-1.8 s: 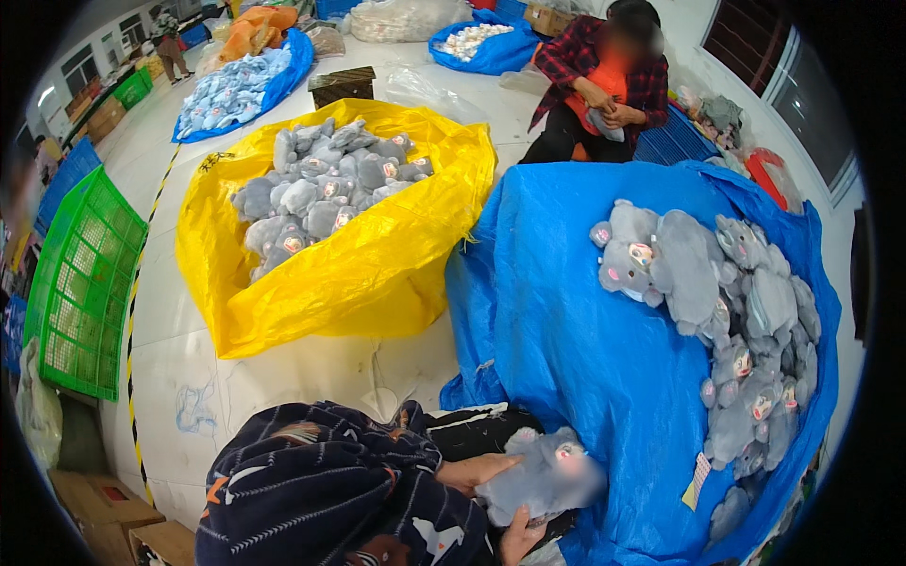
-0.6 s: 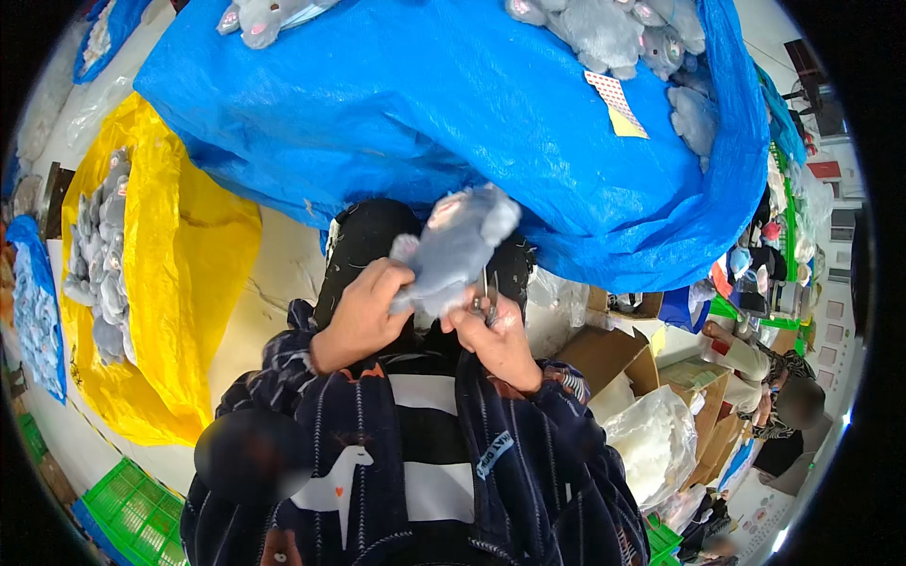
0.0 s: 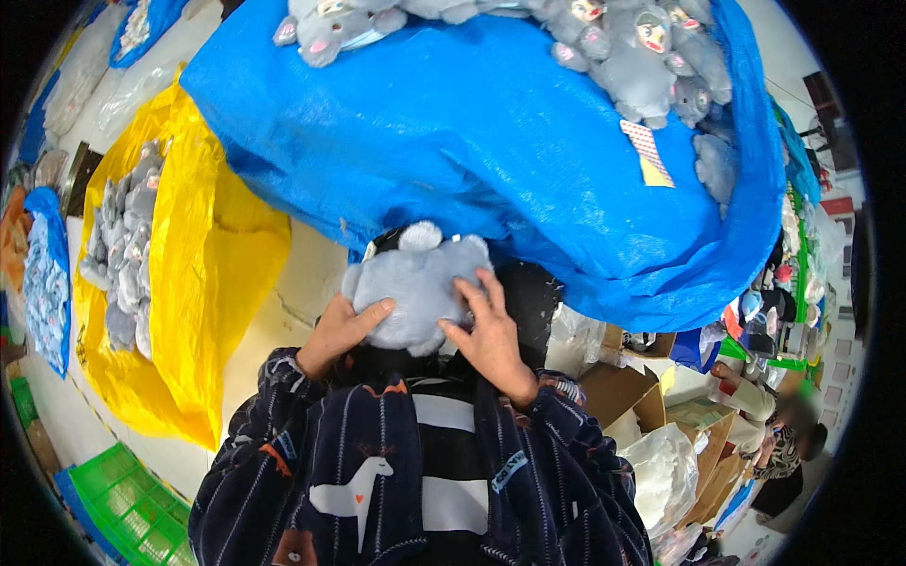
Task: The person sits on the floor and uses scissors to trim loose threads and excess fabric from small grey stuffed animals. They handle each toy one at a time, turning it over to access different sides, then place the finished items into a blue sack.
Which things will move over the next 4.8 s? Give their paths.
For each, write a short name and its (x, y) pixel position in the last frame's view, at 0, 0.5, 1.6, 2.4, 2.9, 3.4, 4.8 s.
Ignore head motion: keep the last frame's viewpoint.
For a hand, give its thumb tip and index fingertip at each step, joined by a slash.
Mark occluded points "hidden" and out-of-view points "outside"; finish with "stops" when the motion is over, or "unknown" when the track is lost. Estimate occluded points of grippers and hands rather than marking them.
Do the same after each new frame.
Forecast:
grey plush toy: (418, 290) (14, 244) hidden hidden hidden hidden hidden
grey plush toy: (447, 8) (447, 8) (483, 290) (464, 290) (491, 312) (465, 296) (449, 301)
small metal scissors: (516, 311) (514, 295) hidden (564, 328) (530, 315) (529, 327) (474, 287)
left hand: (389, 306)/(387, 278) (221, 299)/(222, 211) (428, 268)/(423, 256) (424, 257)/(423, 245) (482, 277)/(488, 263) (421, 303)/(424, 288) (436, 299)/(444, 292)
right hand: (445, 322)/(462, 280) (488, 294)/(488, 284) (542, 301)/(546, 275) (547, 324)/(547, 316) (498, 317)/(510, 303) (496, 334)/(495, 345) (472, 301)/(478, 270)

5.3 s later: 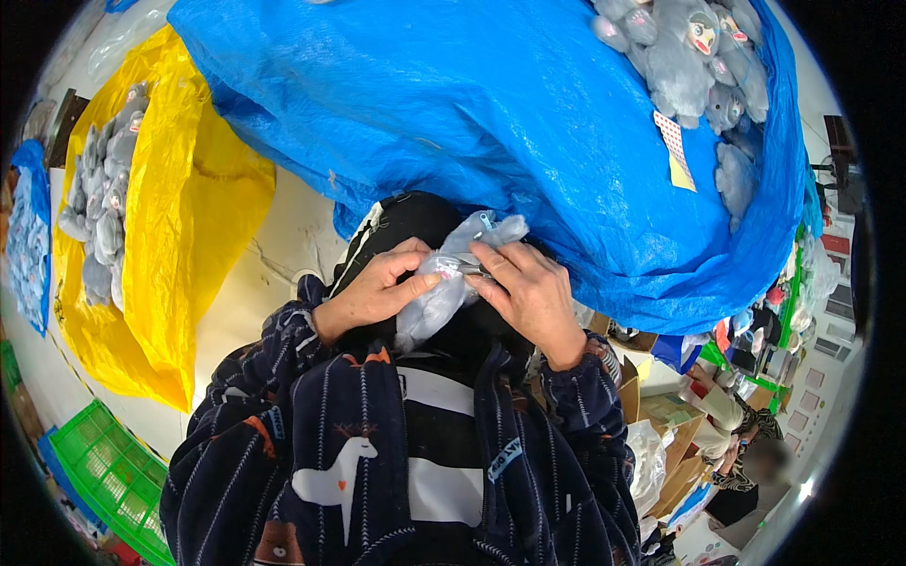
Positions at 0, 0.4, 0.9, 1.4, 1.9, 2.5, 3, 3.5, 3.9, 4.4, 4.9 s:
grey plush toy: (444, 280) (439, 284) (440, 285) (445, 278) (409, 269) (378, 240) stops
small metal scissors: (474, 267) (456, 268) (453, 282) (543, 273) (484, 279) (493, 280) (459, 277) (458, 267) (458, 266) (455, 267) (499, 275)
left hand: (435, 283)/(443, 275) (432, 287)/(438, 281) (433, 288)/(436, 279) (420, 274)/(429, 277) (351, 295)/(351, 271) (428, 274)/(422, 264) (420, 270)/(417, 256) (422, 274)/(421, 252) (424, 276)/(423, 253) (422, 277)/(421, 257) (432, 280)/(421, 270)
right hand: (473, 283)/(478, 247) (460, 283)/(461, 252) (448, 282)/(447, 258) (517, 268)/(509, 272) (472, 278)/(476, 271) (477, 281)/(480, 269) (456, 291)/(467, 271) (455, 282)/(467, 259) (459, 280)/(468, 253) (447, 271)/(453, 249) (466, 267)/(478, 236)

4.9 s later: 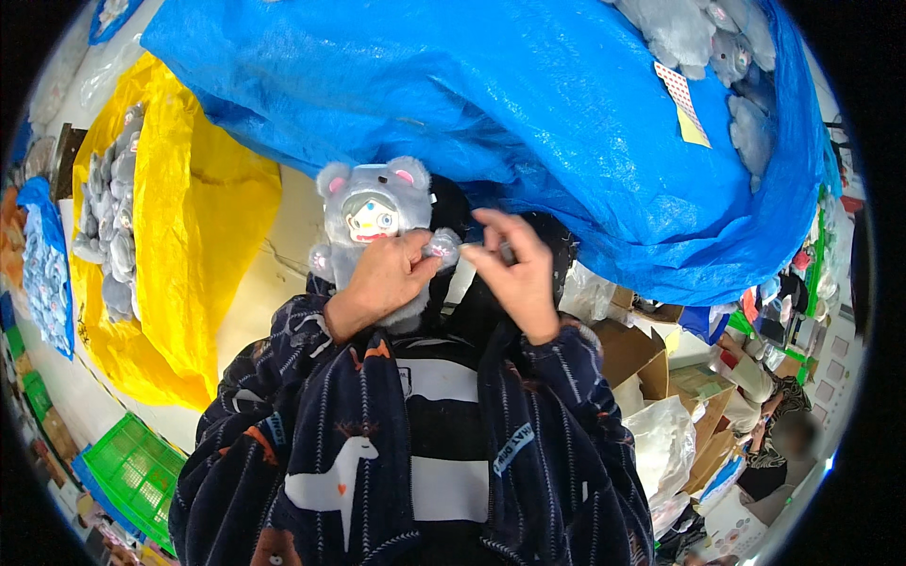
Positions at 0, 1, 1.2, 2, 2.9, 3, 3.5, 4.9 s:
grey plush toy: (377, 229) (371, 228) (375, 227) (372, 232) (391, 228) (391, 228) (391, 228) (416, 244)
small metal scissors: (505, 253) (500, 241) (504, 255) (493, 243) (497, 271) (473, 258) (471, 239) (486, 255)
left hand: (438, 263)/(427, 254) (434, 243)/(428, 240) (438, 241)/(429, 242) (439, 257)/(430, 257) (454, 240)/(447, 267) (449, 240)/(451, 257) (422, 264)/(419, 240) (385, 282)/(384, 276)
right hand: (470, 247)/(479, 213) (480, 231)/(481, 241) (481, 248)/(482, 262) (465, 252)/(466, 261) (474, 256)/(486, 260) (468, 266)/(478, 256) (452, 250)/(454, 247) (449, 273)/(457, 244)

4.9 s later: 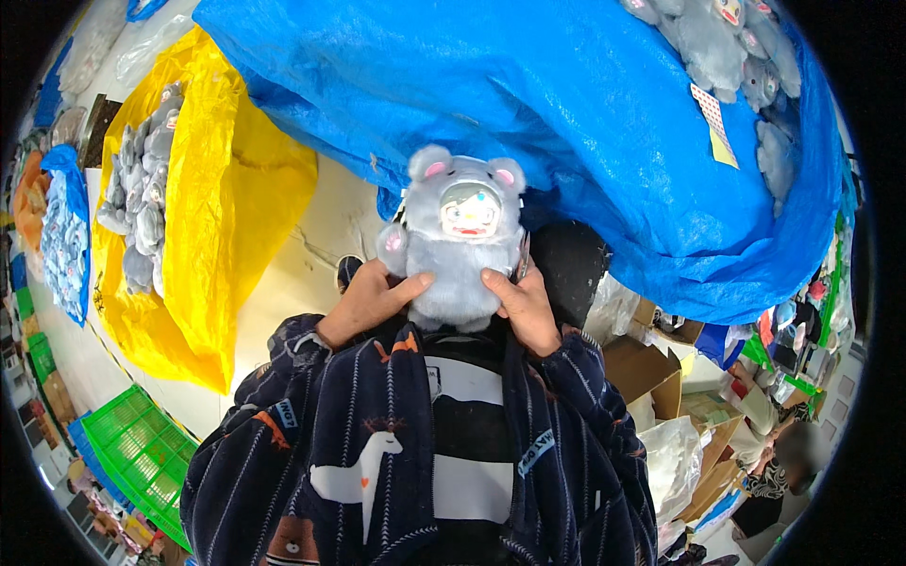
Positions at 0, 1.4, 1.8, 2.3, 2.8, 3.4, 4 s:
grey plush toy: (456, 241) (445, 234) (424, 218) (448, 225) (473, 246) (498, 268) (530, 283)
small metal scissors: (522, 258) (516, 255) (492, 274) (488, 314) (561, 259) (578, 250) (668, 270)
left hand: (422, 274)/(421, 269) (416, 260)/(416, 240) (412, 245)/(412, 226) (408, 234)/(424, 229) (424, 230)/(429, 208) (463, 205)/(478, 219) (499, 302)/(502, 252)
right hand: (487, 271)/(494, 245) (482, 259)/(495, 234) (465, 288)/(467, 289) (467, 315)/(467, 302) (521, 263)/(526, 244) (550, 246)/(555, 241) (633, 261)/(623, 268)

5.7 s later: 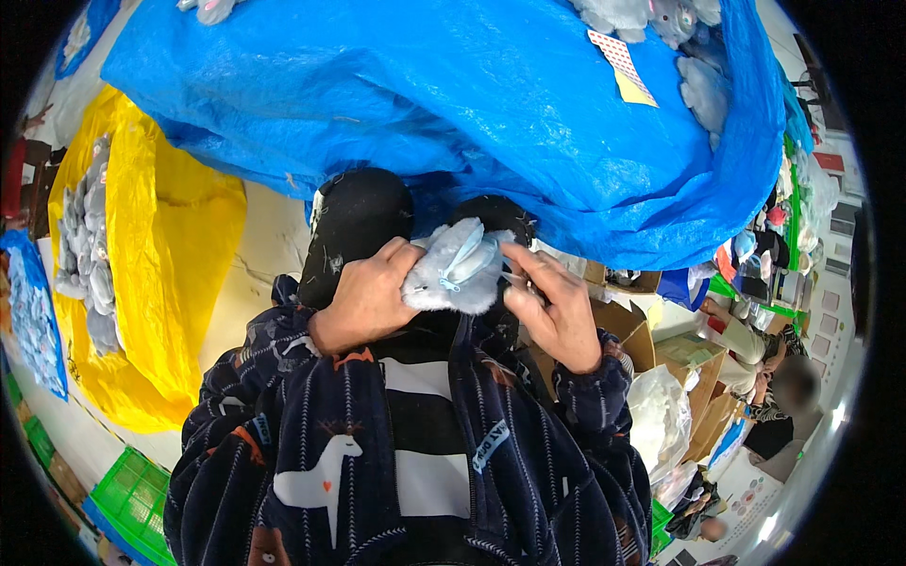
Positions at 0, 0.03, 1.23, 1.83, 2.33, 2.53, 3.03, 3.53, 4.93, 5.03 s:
grey plush toy: (456, 269) (457, 269) (462, 266) (465, 294) (456, 286) (450, 295) (461, 293) (455, 294) (501, 290) (501, 291)
small metal scissors: (515, 277) (513, 275) (443, 315) (504, 245) (447, 351) (521, 270) (513, 272) (550, 331) (489, 276) (488, 274)
left hand: (431, 292)/(420, 259) (432, 292)/(420, 259) (428, 295)/(421, 263) (408, 318)/(423, 298) (405, 315)/(411, 288) (400, 313)/(406, 289) (400, 312)/(408, 289) (403, 315)/(409, 293) (491, 248)/(466, 244) (493, 247)/(467, 244)
right hand: (493, 308)/(493, 273) (495, 301)/(497, 262) (452, 318)/(454, 292) (494, 253)/(503, 253) (452, 349)/(452, 328) (502, 279)/(505, 271) (495, 277)/(499, 279) (520, 331)/(519, 327) (492, 292)/(496, 272) (490, 290)/(495, 271)

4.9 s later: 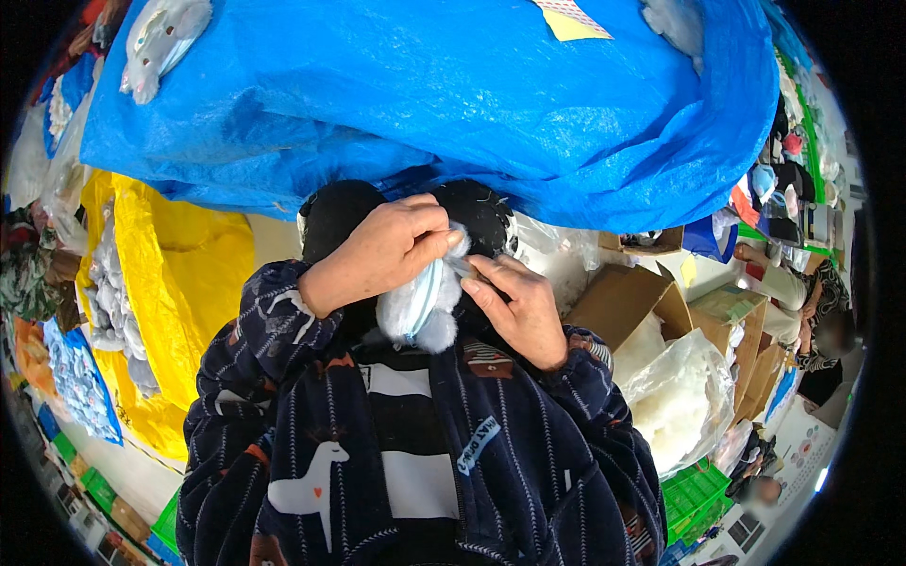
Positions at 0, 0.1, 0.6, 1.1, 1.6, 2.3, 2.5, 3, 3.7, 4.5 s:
grey plush toy: (422, 297) (420, 299) (408, 298) (379, 250) (365, 258) (373, 244) (325, 264) (46, 330) hidden hidden
grey plush toy: (163, 40) (163, 40) (163, 40) (163, 40) (163, 40) (163, 40) (163, 40) (163, 40) (113, 67) (368, 225)
small metal scissors: (464, 269) (463, 268) (466, 264) (478, 260) (464, 275) (431, 273) (479, 281) (478, 245) (465, 243) (491, 275)
left hand: (455, 241)/(430, 241) (457, 240)/(431, 241) (459, 236)/(434, 241) (395, 310)/(384, 288) (385, 279)/(376, 264) (409, 283)/(383, 225) (340, 288)/(325, 230) (145, 208)/(129, 187) (192, 64)/(187, 46) (370, 267)/(318, 183)
right hand: (468, 286)/(473, 264) (466, 285)/(471, 263) (467, 277)/(474, 258) (471, 277)/(471, 255) (452, 287)/(455, 251) (418, 285)/(417, 267) (443, 278)/(446, 271) (452, 249)/(455, 248) (437, 248)/(445, 248) (469, 276)/(466, 248)

